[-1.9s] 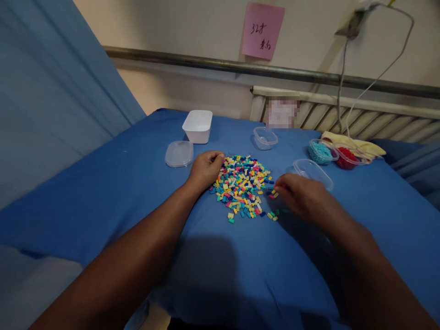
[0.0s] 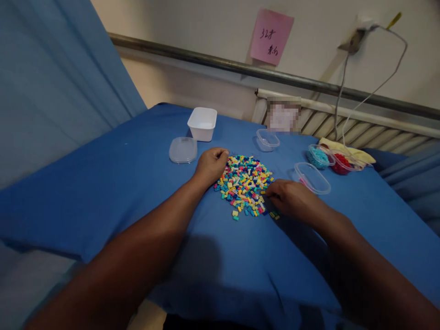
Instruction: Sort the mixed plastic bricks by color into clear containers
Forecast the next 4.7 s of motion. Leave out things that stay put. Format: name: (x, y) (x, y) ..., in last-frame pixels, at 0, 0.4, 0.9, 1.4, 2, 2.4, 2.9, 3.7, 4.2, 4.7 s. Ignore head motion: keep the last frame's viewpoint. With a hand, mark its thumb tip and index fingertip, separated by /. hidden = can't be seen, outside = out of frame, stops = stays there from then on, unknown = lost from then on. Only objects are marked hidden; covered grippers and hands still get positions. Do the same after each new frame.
pink plastic brick: hidden hidden (257, 203) (282, 188) hidden hidden hidden hidden hidden hidden
left hand: (228, 152)/(229, 159) (229, 152)/(230, 159) (229, 153)/(231, 158) (228, 152)/(230, 156) (229, 153)/(230, 158) (229, 153)/(230, 157) (229, 153)/(230, 158) (229, 153)/(230, 158) (246, 168)/(251, 165) (263, 191)/(265, 193)
right hand: (276, 198)/(268, 200) (267, 212)/(262, 214) (264, 208)/(262, 211) (283, 188)/(283, 190) (267, 211)/(263, 212) (263, 212)/(260, 213) (262, 211)/(261, 212) (270, 207)/(260, 207) (267, 197)/(263, 194) (268, 192)/(268, 189)

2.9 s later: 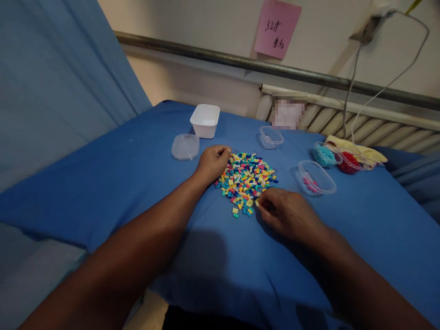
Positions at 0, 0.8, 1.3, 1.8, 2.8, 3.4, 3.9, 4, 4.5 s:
pink plastic brick: hidden hidden hidden hidden hidden (267, 185) (326, 166) (324, 171) hidden
left hand: (230, 150)/(232, 155) (230, 150)/(232, 155) (247, 165)/(252, 162) (263, 189)/(265, 191) (252, 192)/(253, 196) (263, 189)/(264, 188) (248, 187)/(250, 190) stops
right hand: (262, 209)/(261, 210) (270, 205)/(261, 204) (268, 195)/(263, 191) (268, 190)/(268, 186) (269, 200)/(255, 191) (271, 196)/(264, 188) (326, 170)/(324, 165) (326, 174)/(324, 168) (273, 204)/(266, 205)

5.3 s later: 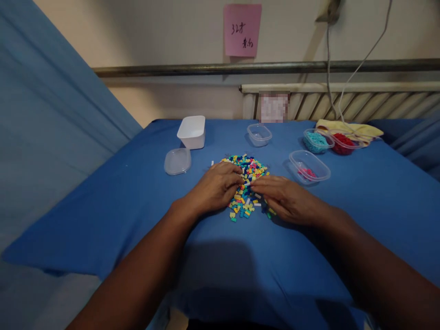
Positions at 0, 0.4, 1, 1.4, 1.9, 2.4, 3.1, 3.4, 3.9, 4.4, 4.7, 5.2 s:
small bunch of pink bricks: hidden hidden hidden hidden hidden hidden (255, 184) (254, 184) (258, 182) (263, 178) (261, 179) (259, 183)
left hand: (239, 186)/(244, 188) (238, 195)/(241, 197) (238, 208)/(242, 207) (242, 195)/(242, 199) (224, 205)/(235, 206) (234, 209)/(235, 209) (228, 192)/(232, 193) (229, 203)/(237, 203) (224, 204)/(232, 204) (226, 202)/(233, 205) (226, 203)/(233, 206) (230, 203)/(228, 207)
right hand: (267, 198)/(251, 194) (272, 196)/(260, 193) (269, 201)/(260, 201) (256, 204)/(247, 200) (240, 213)/(235, 214) (248, 203)/(243, 203) (257, 188)/(256, 187) (256, 190)/(255, 189) (254, 187)/(259, 183) (260, 182)/(264, 177) (259, 184)/(262, 179) (257, 185)/(260, 180)

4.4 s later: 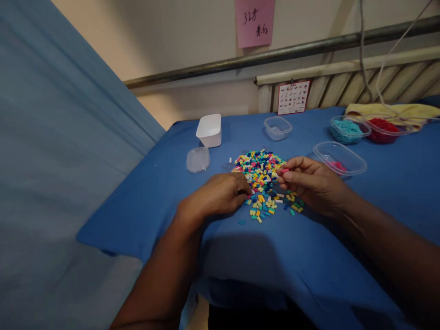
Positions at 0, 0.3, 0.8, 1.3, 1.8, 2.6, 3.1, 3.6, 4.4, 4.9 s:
small bunch of pink bricks: (284, 171) (282, 173) (280, 176) (268, 186) (274, 182) hidden hidden hidden hidden hidden
small bunch of pink bricks: hidden hidden hidden hidden hidden hidden hidden hidden (269, 181) (275, 171)
left hand: (245, 196)/(253, 199) (245, 197)/(253, 200) (249, 197)/(247, 201) (262, 185)/(263, 186) (269, 179)/(276, 175) (246, 185)/(253, 190) (251, 192)/(259, 195) (251, 199)/(254, 200) (273, 180)/(266, 177) (265, 178)/(270, 173)
right hand: (281, 176)/(285, 170) (280, 178)/(283, 172) (278, 179)/(281, 174) (268, 189)/(269, 184) (273, 188)/(268, 175) (338, 148)/(331, 142) (304, 171)/(292, 162) (267, 188)/(257, 186) (270, 185)/(267, 181) (277, 174)/(274, 171)

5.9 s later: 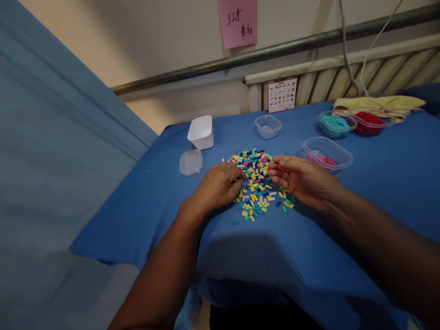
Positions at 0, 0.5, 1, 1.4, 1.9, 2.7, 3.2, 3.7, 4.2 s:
small bunch of pink bricks: hidden hidden hidden hidden hidden (270, 180) (299, 152) (320, 158) hidden
left hand: (240, 182)/(246, 181) (242, 183)/(246, 185) (242, 191)/(246, 192) (243, 194)/(245, 198) (239, 187)/(247, 184) (257, 173)/(260, 173) (259, 178)/(264, 177) (260, 179)/(266, 178) (253, 180)/(255, 181)
right hand: (276, 165)/(274, 161) (273, 163)/(273, 164) (270, 166)/(270, 168) (269, 167)/(270, 168) (269, 167)/(269, 168) (266, 174)/(264, 171) (301, 153)/(297, 142) (330, 129)/(327, 129) (276, 187)/(257, 175)

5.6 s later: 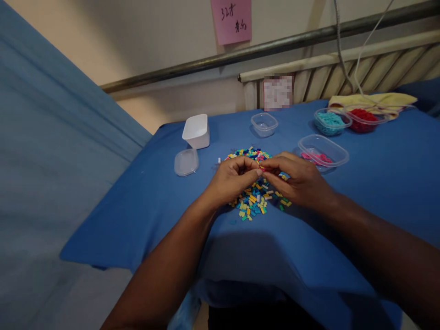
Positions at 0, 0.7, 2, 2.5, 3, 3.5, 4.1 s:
pink plastic brick: (263, 170) (271, 161) (322, 136) hidden hidden hidden hidden
left hand: (267, 172)/(260, 172) (231, 191)/(229, 194) (216, 156)/(217, 154) (219, 174)/(220, 175) (224, 192)/(221, 192) (216, 191)/(218, 190) (213, 193)/(215, 192)
right hand: (265, 175)/(258, 172) (273, 165)/(269, 163) (325, 141)/(319, 135) (324, 147)/(319, 145) (258, 209)/(242, 193) (268, 217)/(249, 206) (267, 202)/(257, 200)

